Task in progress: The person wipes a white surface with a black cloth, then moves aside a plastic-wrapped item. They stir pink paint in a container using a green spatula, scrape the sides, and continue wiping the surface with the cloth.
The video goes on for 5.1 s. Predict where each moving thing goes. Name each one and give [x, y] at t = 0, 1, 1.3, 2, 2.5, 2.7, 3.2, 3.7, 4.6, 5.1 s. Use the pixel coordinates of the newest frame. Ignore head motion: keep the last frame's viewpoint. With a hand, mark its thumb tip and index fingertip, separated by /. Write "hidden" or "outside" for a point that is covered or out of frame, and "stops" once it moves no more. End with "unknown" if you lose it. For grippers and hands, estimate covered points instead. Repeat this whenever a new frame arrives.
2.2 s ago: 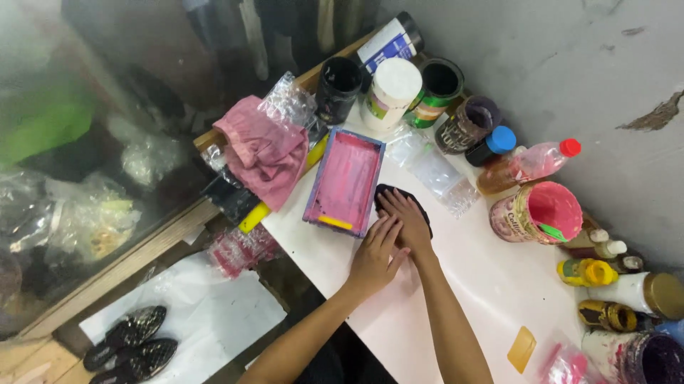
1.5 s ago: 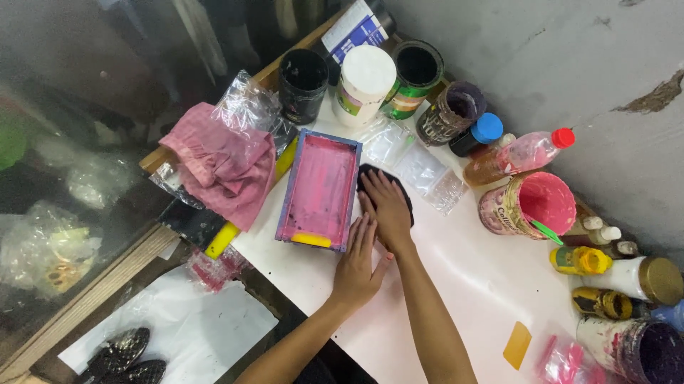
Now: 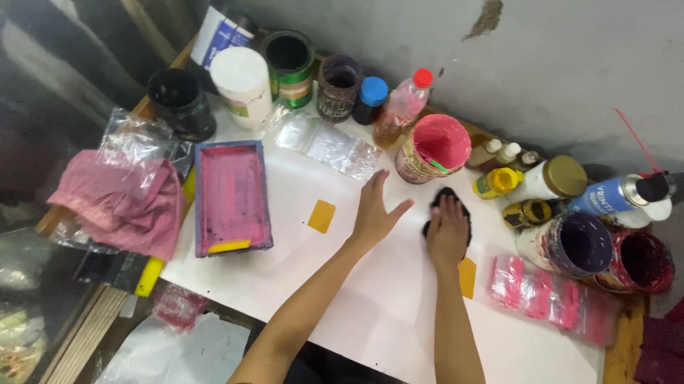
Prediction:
black cloth: [447, 221] [456, 285] stops
pink paint container: [433, 149] [386, 234] [368, 254] [371, 255] [373, 256] [373, 256] [380, 266] [383, 265] stops
green-handled spatula: [434, 163] [365, 256] [347, 286] [394, 305] [412, 292] [418, 298] [408, 302] [428, 288] [419, 286] [418, 291]
left hand: [412, 203]/[387, 173] [388, 266]/[359, 207] [364, 263]/[340, 236] [379, 281]/[346, 237] [378, 281]/[351, 238] [378, 279]/[352, 238] [381, 281]/[362, 252] [383, 277]/[366, 253] stops
right hand: [436, 209]/[442, 196] [364, 309]/[403, 282] [335, 341]/[327, 321] [388, 315]/[390, 296] [431, 299]/[431, 289] [439, 304]/[439, 292] [419, 320]/[421, 317] [456, 305]/[430, 280] [444, 328]/[430, 288] [442, 327]/[429, 292]

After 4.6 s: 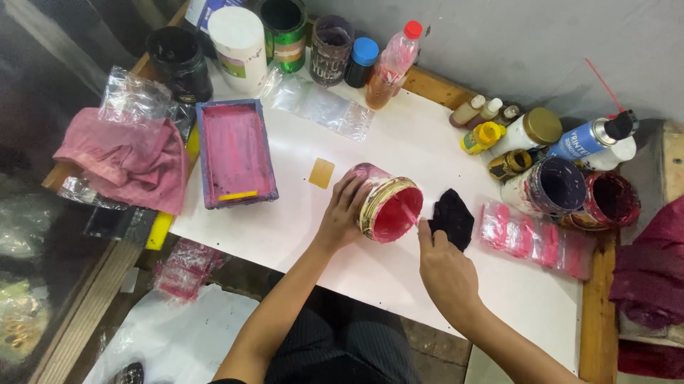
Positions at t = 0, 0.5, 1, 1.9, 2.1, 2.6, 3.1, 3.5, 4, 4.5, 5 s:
green-handled spatula: [416, 222] [415, 225] [406, 238] [401, 246] [419, 233] [413, 238] [399, 240] [399, 227] [390, 243] [397, 240] [408, 236]
left hand: [384, 212]/[370, 186] [386, 212]/[372, 187] [383, 214]/[373, 186] [380, 217]/[378, 194] [376, 209]/[369, 192] [379, 211]/[370, 191] [377, 210]/[374, 189] [390, 221]/[378, 184] [389, 234]/[363, 187] [381, 220]/[368, 187] [381, 217]/[382, 191]
right hand: [440, 257]/[426, 222] [439, 254]/[426, 225] [424, 247]/[417, 245] [410, 258]/[408, 252] [432, 251]/[427, 246] [429, 260]/[424, 246] [408, 252]/[407, 249] [411, 238]/[407, 233] [409, 267]/[403, 251] [432, 263]/[410, 243] [428, 251]/[423, 245]

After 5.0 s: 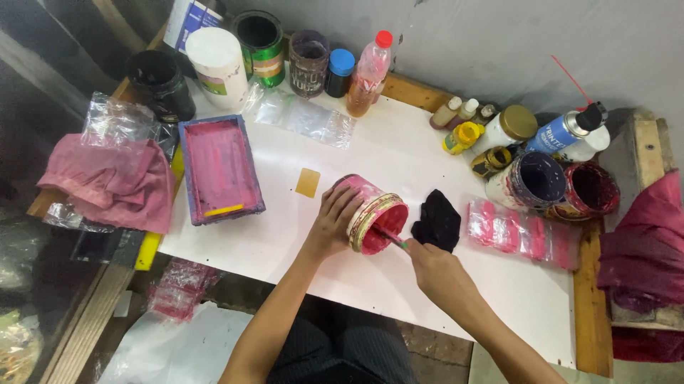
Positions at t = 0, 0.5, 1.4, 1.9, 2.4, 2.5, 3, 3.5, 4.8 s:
pink paint container: [371, 215] [369, 213] [368, 209] [369, 209] [366, 211] [364, 210] [369, 212] [367, 209] [362, 205]
green-handled spatula: [395, 240] [406, 221] [381, 251] [378, 245] [381, 240] [389, 231] [404, 226] [395, 229] [380, 234]
left hand: [367, 222]/[365, 197] [368, 222]/[359, 193] [367, 218]/[353, 189] [364, 223]/[340, 199] [375, 235]/[351, 194] [372, 230]/[353, 195] [373, 229]/[368, 200] [372, 226]/[361, 193] [376, 224]/[343, 185]
right hand: [415, 253]/[410, 247] [426, 244]/[420, 231] [394, 256]/[384, 262] [396, 266]/[391, 264] [399, 260]/[393, 241] [407, 254]/[402, 233] [416, 243]/[412, 231] [409, 250]/[409, 239] [392, 251]/[391, 241]

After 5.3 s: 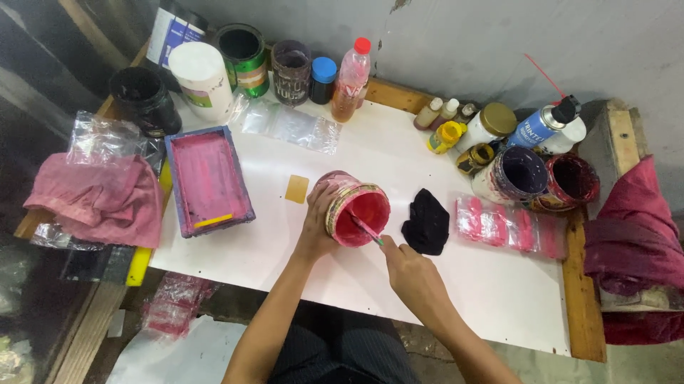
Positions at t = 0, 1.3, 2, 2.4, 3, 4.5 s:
pink paint container: [354, 209] [368, 204] [362, 214] [362, 212] [363, 210] [353, 206]
green-handled spatula: [372, 234] [378, 228] [395, 220] [395, 221] [391, 230] [370, 230]
left hand: [361, 228]/[339, 194] [357, 224]/[337, 192] [365, 232]/[348, 198] [366, 231]/[350, 199] [368, 227]/[355, 195] [377, 217]/[340, 172]
right hand: [385, 251]/[383, 240] [390, 242]/[384, 239] [427, 249]/[408, 222] [427, 252]/[407, 223] [412, 253]/[404, 238] [383, 240]/[373, 238]

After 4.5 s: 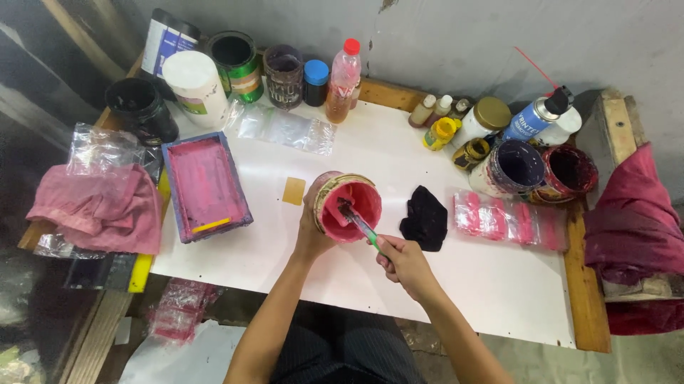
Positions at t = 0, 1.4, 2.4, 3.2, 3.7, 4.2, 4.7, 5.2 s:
pink paint container: [346, 207] [352, 212] [360, 215] [370, 195] [351, 208] stops
green-handled spatula: [366, 229] [379, 226] [394, 228] [387, 227] [359, 252] [382, 221] [388, 215] [375, 241]
left hand: [371, 217]/[331, 173] [362, 231]/[334, 193] [364, 232]/[351, 200] [352, 222]/[347, 207] [359, 227]/[333, 193] [362, 227]/[338, 192] [358, 224]/[339, 195] [357, 222]/[339, 196]
right hand: [378, 240]/[369, 238] [391, 242]/[393, 238] [410, 248]/[407, 235] [394, 233]/[388, 234] [368, 271]/[371, 257] [397, 239]/[396, 230] [405, 233]/[402, 220] [389, 255]/[387, 261]

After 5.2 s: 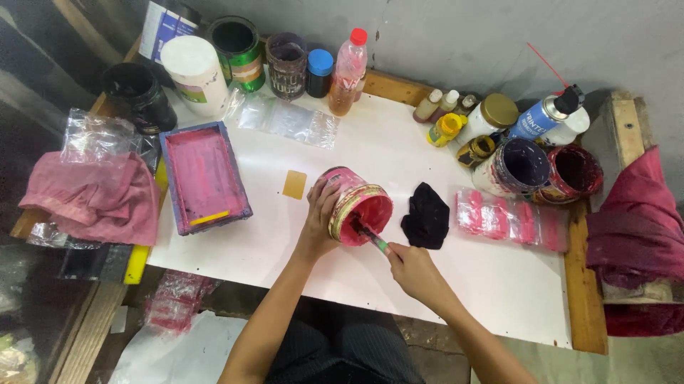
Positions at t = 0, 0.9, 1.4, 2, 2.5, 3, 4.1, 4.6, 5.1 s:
green-handled spatula: [375, 239] [389, 226] [366, 247] [389, 223] [373, 242] [384, 228] [360, 237] [351, 257] [362, 260]
left hand: [359, 220]/[341, 193] [355, 217]/[342, 190] [355, 217]/[343, 191] [357, 220]/[346, 193] [358, 221]/[348, 193] [359, 221]/[345, 193] [364, 226]/[325, 188] [359, 226]/[327, 190] [354, 213]/[316, 186]
right hand: [390, 253]/[387, 259] [409, 247]/[406, 235] [379, 259]/[372, 260] [406, 244]/[406, 234] [388, 252]/[383, 260] [402, 251]/[399, 234] [374, 258]/[369, 242] [357, 296]/[363, 271] [388, 296]/[381, 283]

